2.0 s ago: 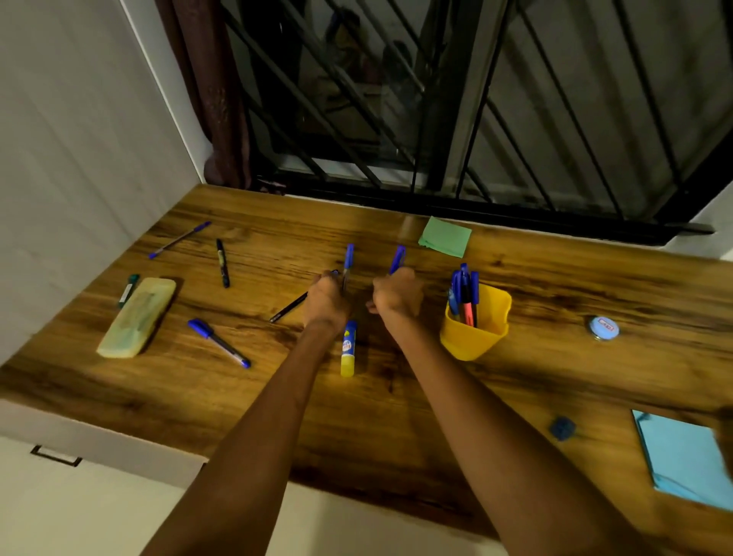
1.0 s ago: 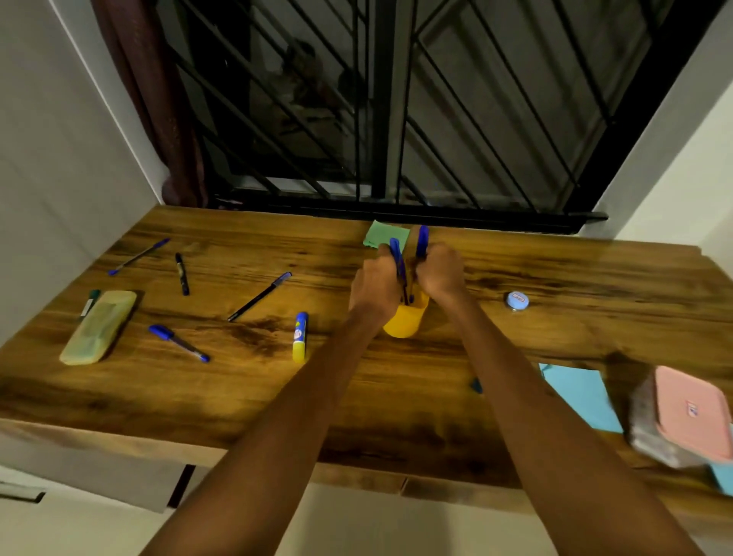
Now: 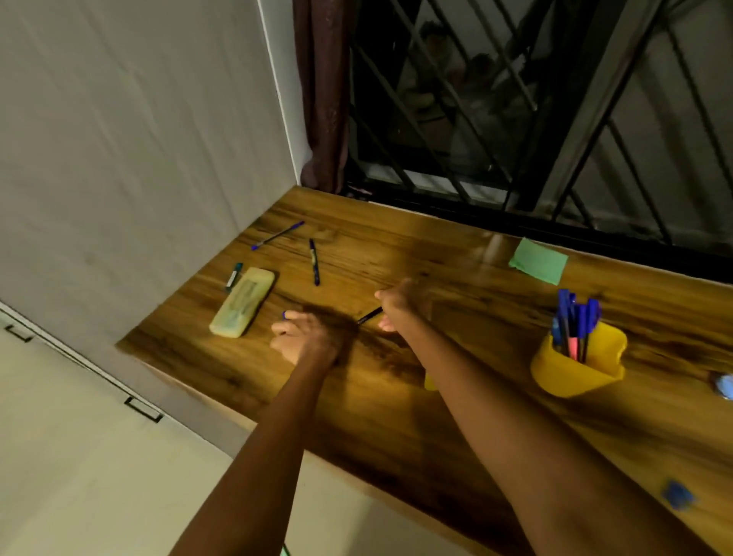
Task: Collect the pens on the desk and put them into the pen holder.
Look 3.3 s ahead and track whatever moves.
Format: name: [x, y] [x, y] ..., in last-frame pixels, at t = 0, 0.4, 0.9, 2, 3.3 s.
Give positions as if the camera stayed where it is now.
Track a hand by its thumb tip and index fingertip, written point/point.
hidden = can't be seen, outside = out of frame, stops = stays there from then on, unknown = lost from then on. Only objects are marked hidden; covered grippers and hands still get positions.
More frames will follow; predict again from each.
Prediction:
grey pen with large blue cap: [298, 327] [315, 344] [459, 253] hidden hidden
black pen with translucent blue cap: [381, 308] [394, 302] [526, 241] hidden hidden
thin blue ballpoint pen: [278, 235] [278, 235] [278, 235] [278, 235] [341, 221]
black marker pen: [314, 261] [314, 261] [314, 261] [314, 261] [361, 242]
left hand: [328, 330]/[292, 314] [319, 325]/[288, 310] [459, 249]/[459, 254] [392, 247]/[397, 246] [339, 238]/[336, 233]
right hand: [376, 293]/[381, 304] [390, 296]/[392, 299] [515, 239]/[527, 232] [428, 238]/[436, 242] [358, 226]/[361, 231]

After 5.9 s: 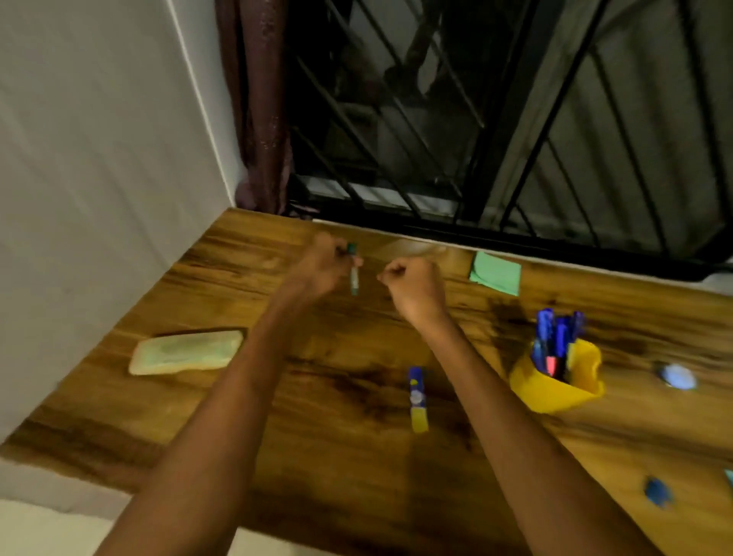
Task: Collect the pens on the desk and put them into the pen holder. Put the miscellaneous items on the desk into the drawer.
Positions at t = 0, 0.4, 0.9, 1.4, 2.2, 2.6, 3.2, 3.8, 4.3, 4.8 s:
small green and white lead case: [354, 269] [588, 335] hidden hidden hidden hidden hidden hidden hidden hidden
yellow pen holder: [557, 378] [557, 378] [557, 378] [546, 379] [716, 368] outside outside outside outside outside
left hand: [366, 259]/[363, 260] [592, 331]/[583, 319] [535, 314]/[515, 292] [514, 328]/[529, 354] [686, 306]/[683, 332] outside outside outside outside [645, 349]/[646, 354]
right hand: [380, 271]/[375, 278] [627, 256]/[609, 258] [585, 362]/[587, 320] [547, 396]/[585, 322] [705, 380]/outside outside outside outside outside outside

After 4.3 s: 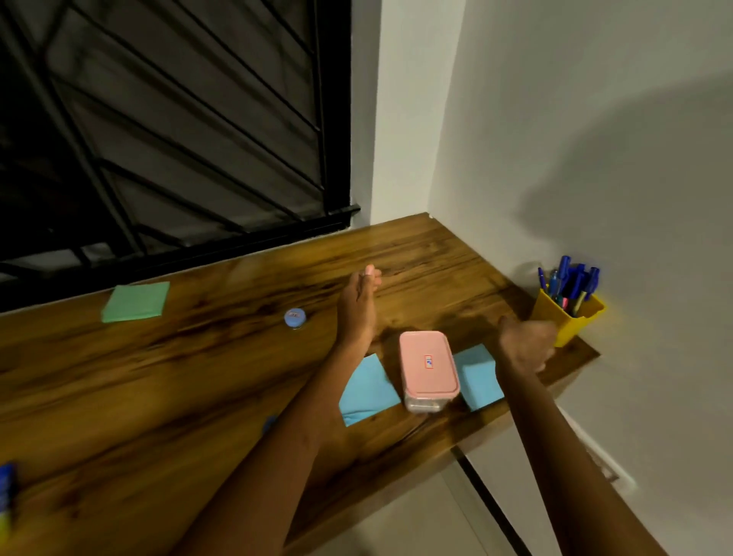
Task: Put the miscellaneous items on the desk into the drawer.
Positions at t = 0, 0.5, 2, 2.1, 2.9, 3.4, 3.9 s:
left hand: [368, 268]/[381, 273] [132, 338]/[163, 335] outside outside outside outside outside
right hand: [511, 321]/[536, 324] [286, 332]/[293, 321] outside outside outside outside outside

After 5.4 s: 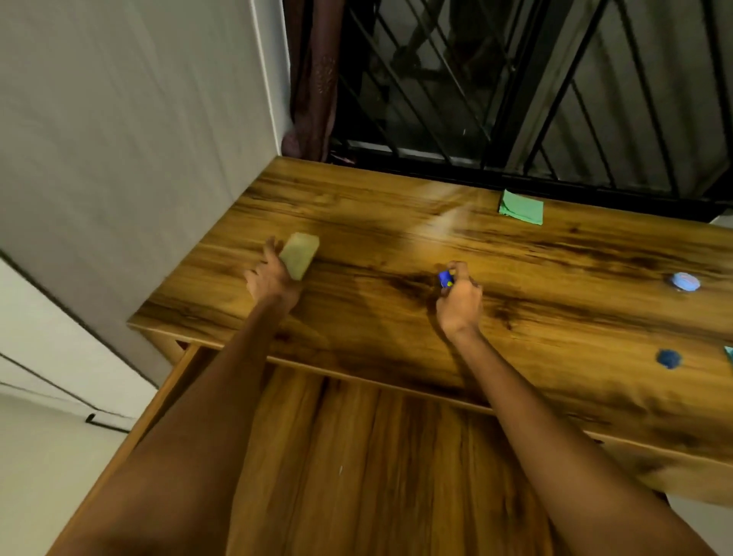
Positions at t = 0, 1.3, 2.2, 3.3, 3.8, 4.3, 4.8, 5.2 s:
pale yellow pencil case: [293, 260] outside hidden hidden [159, 552] stops
blue and yellow glue stick: [447, 283] outside hidden hidden outside outside outside hidden
small round light blue tin: [685, 281] [685, 281] [685, 281] [648, 288] [439, 386] [321, 551] outside outside
small dark blue sharpener: [669, 359] [669, 359] [669, 359] [605, 327] [362, 466] [300, 532] outside hidden
left hand: [298, 287]/[269, 243] outside/[173, 532] [594, 382]/[578, 354] [611, 340]/[612, 330] [347, 440]/[360, 470] [265, 545]/[273, 516] [269, 542]/[270, 513] [387, 425]/[397, 409]
right hand: [449, 299]/[448, 266] outside [671, 385]/[657, 370] [652, 298]/[637, 285] [425, 391]/[421, 386] [331, 554]/[318, 543] [316, 525]/[301, 519] [439, 398]/[428, 399]

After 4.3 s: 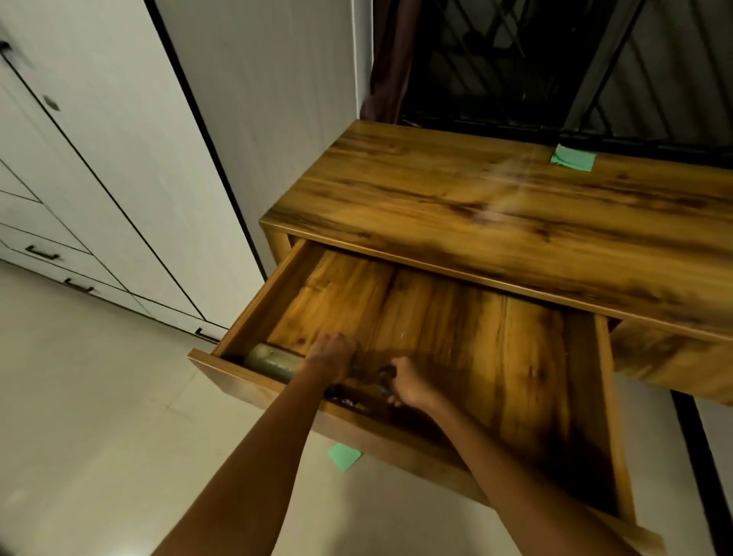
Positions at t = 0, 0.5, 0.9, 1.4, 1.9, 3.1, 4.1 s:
small round light blue tin: [387, 377] [363, 387] stops
small dark blue sharpener: [379, 346] [337, 391] stops
left hand: [350, 361]/[354, 351] [352, 364]/[351, 353] [442, 283]/[450, 277] [683, 252]/[676, 245] outside outside outside
right hand: [395, 372]/[385, 371] [387, 350]/[374, 355] [482, 265]/[474, 269] outside outside outside outside

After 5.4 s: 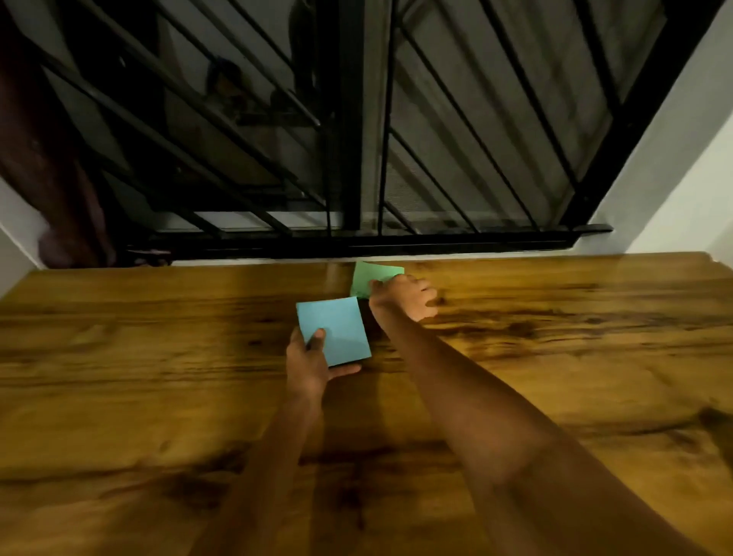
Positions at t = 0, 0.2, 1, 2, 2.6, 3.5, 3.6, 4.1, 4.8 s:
blue sticky note pad: [333, 332] [328, 328] [349, 379] outside hidden hidden hidden hidden hidden
blue sticky note pad: [333, 330] [330, 327] [348, 367] hidden hidden hidden hidden hidden hidden
green sticky note pad: [377, 280] [375, 280] [423, 308] outside outside outside outside outside hidden
left hand: [325, 328]/[311, 320] [322, 327]/[310, 317] [333, 372]/[327, 358] outside/[303, 545] outside unknown
right hand: [377, 280]/[411, 284] [378, 284]/[406, 283] [441, 320]/[438, 316] outside/[366, 506] outside unknown

